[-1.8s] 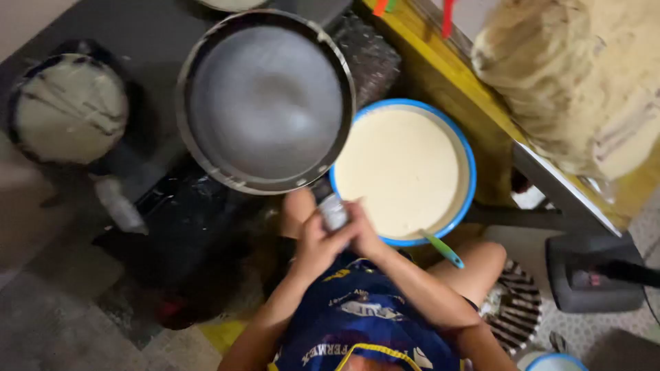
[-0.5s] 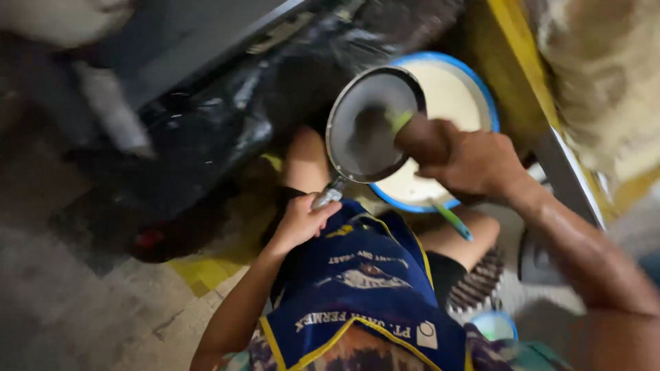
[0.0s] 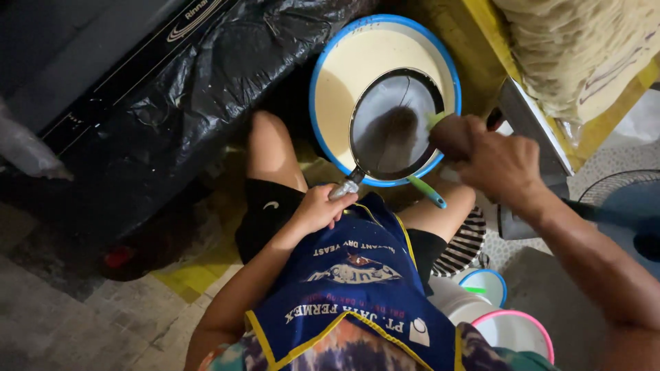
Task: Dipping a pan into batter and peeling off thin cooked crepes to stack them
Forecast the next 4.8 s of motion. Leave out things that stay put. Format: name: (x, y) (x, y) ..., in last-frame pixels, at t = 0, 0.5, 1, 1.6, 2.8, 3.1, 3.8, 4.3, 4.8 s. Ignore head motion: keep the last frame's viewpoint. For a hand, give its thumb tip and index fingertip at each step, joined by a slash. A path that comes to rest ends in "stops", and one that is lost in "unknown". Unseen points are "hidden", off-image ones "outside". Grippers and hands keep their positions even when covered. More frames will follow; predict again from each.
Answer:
black frying pan with wrapped handle: (397, 124) (191, 38) (254, 72) (436, 109) (389, 91) (399, 94) (376, 74) (411, 117) (433, 115)
chocolate squeeze bottle with green cap: (456, 137) (379, 34) (312, 22) (237, 8) stops
ladle with green handle: (421, 188) (421, 188) (421, 188) (421, 188) (478, 149) (453, 129) (459, 102) (450, 122) (488, 130)
left hand: (355, 197)/(344, 206) (249, 186)/(250, 194) (267, 210)/(263, 222) (360, 198)/(345, 215) (326, 143)/(303, 145) (346, 135)/(336, 151) (341, 156)/(346, 166) (368, 141)/(356, 159) (368, 174)/(358, 180)
right hand: (460, 166)/(471, 124) (353, 64)/(380, 54) (349, 68)/(352, 45) (466, 245)/(489, 232) (521, 186)/(521, 168) (496, 182)/(504, 154) (493, 168)/(504, 140) (472, 181)/(486, 158) (501, 193)/(518, 172)

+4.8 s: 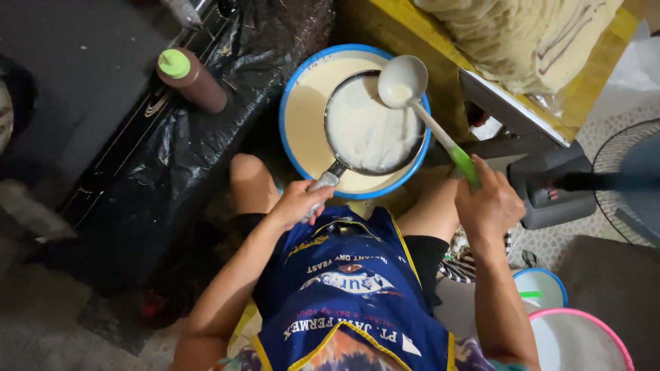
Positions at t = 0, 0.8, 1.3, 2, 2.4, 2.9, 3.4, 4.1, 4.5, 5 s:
black frying pan with wrapped handle: (373, 123) (351, 111) (343, 109) (317, 73) outside outside outside stops
black frying pan with wrapped handle: hidden hidden hidden outside outside (499, 64) (564, 55) (602, 75) (610, 63) (637, 16)
ladle with green handle: (431, 124) (406, 158) (395, 179) (407, 191) stops
thin crepe with chocolate lines: hidden hidden hidden outside outside (501, 62) hidden hidden hidden (582, 33)
left hand: (334, 189)/(329, 196) (287, 174)/(277, 158) (289, 173)/(280, 160) (306, 161)/(305, 177) outside/(215, 10) outside (253, 92)/(292, 99) (290, 120)/(310, 127) (319, 137)/(334, 143) (509, 49)/(494, 36)
right hand: (465, 180)/(474, 157) (434, 188)/(438, 172) (415, 197)/(411, 188) outside outside (505, 178)/(481, 150) (502, 146)/(549, 124) (542, 151)/(572, 130) (565, 154)/(600, 128) (629, 53)/outside

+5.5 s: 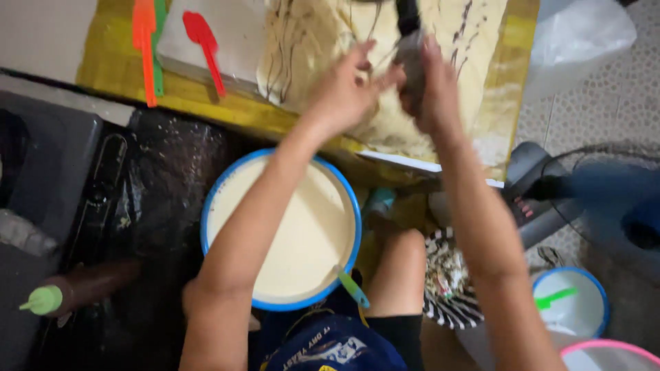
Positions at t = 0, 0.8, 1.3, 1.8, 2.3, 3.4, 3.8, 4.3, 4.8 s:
black frying pan with wrapped handle: (406, 15) outside (397, 9) (610, 32) (500, 12) (78, 351) (235, 290) (180, 283) outside
chocolate squeeze bottle with green cap: (82, 286) (82, 286) (82, 286) (82, 286) (82, 286) (143, 293) (279, 279) (250, 292) (87, 276)
thin crepe with chocolate lines: (421, 85) (393, 55) (417, 64) (463, 128) (459, 98) hidden hidden hidden hidden
left hand: (402, 69)/(376, 43) (390, 15)/outside (403, 41)/(391, 32) (456, 69)/(478, 62) (445, 92)/(425, 88) outside (248, 362)/outside (211, 368)/outside outside
right hand: (430, 39)/(402, 66) (401, 37)/(411, 26) (436, 39)/(445, 41) (494, 93)/(499, 93) (462, 170)/(458, 162) (139, 304)/(129, 255) (298, 296)/(298, 272) (230, 299)/(258, 257) (141, 294)/(108, 237)

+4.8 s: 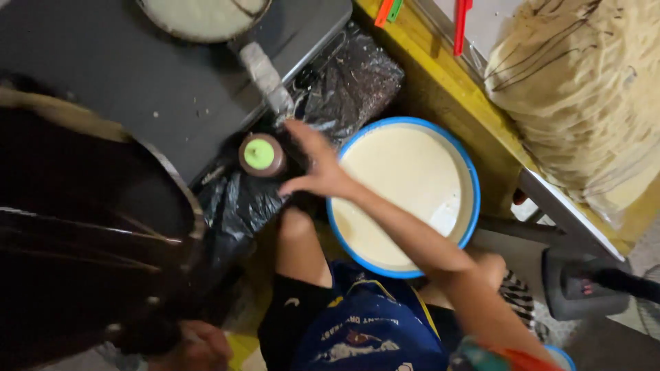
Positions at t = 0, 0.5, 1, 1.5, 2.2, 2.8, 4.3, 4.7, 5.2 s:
black frying pan with wrapped handle: (82, 222) (359, 121) (544, 315) (530, 330) outside (333, 171) (384, 178) (377, 166) (386, 167)
ladle with green handle: (446, 278) (446, 278) (446, 278) (446, 278) (446, 278) (446, 278) (473, 235) (464, 213) (465, 218)
red plastic spatula: (461, 23) (480, 27) (558, 340) (529, 369) (498, 223) (459, 43) hidden hidden hidden
left hand: (211, 344)/(214, 354) (351, 236)/(343, 259) (487, 339)/(468, 340) (486, 342)/(466, 341) (507, 363)/outside (337, 287)/(325, 294) (345, 235)/(326, 239) (348, 220)/(339, 236) (379, 259)/(371, 278)
right hand: (285, 193)/(289, 125) (481, 55)/(474, 30) outside/(554, 355) outside (479, 344)/(480, 343) (459, 91)/(464, 59) (521, 276)/(526, 250) (507, 259)/(511, 238) (518, 277)/(520, 256)

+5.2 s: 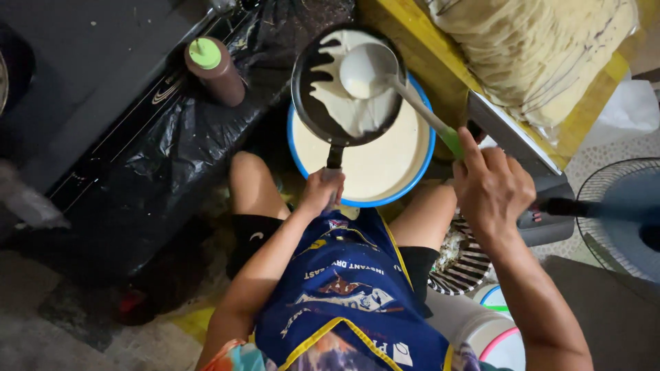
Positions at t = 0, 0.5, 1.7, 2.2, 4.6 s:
black frying pan with wrapped handle: (348, 86) (389, 128) (377, 117) (374, 123) hidden
black frying pan with wrapped handle: (29, 198) (29, 198) (29, 198) (29, 198) outside
ladle with green handle: (415, 103) (435, 122) (461, 132) (411, 178) (415, 209)
left hand: (347, 177)/(341, 196) (361, 158)/(344, 176) (335, 184)/(314, 184) (309, 173)/(298, 177) unknown
right hand: (465, 160)/(463, 132) (464, 171)/(471, 147) (480, 182)/(492, 164) (426, 193)/(432, 193) (595, 55)/(633, 48)

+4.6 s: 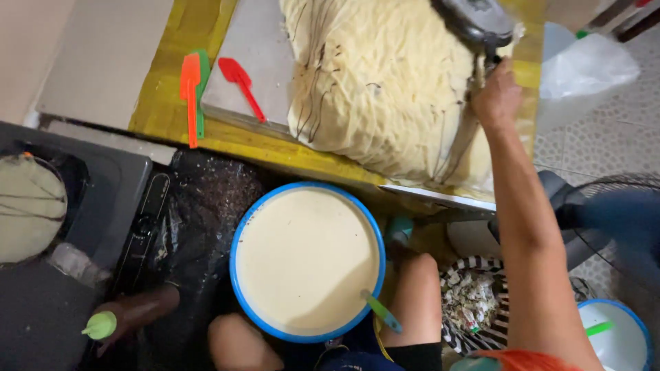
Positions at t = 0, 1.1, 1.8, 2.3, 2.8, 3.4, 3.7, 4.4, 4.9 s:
black frying pan with wrapped handle: (474, 15) (512, 8) outside outside (291, 309) (199, 318) outside (254, 301) (261, 285)
chocolate squeeze bottle with green cap: (134, 312) (134, 312) (135, 306) (136, 301) (322, 297) (258, 310) (124, 322) (119, 334) (119, 334)
ladle with green handle: (378, 308) (378, 308) (378, 308) (378, 308) (378, 308) (378, 308) (377, 305) (373, 299) (376, 275)
right hand: (475, 82)/(505, 60) (508, 61)/(525, 22) outside (121, 332)/(123, 292) (328, 322)/(323, 276) (238, 325)/(254, 279) (135, 345)/(123, 302) (388, 296)/(392, 302) (426, 283)/(422, 274)

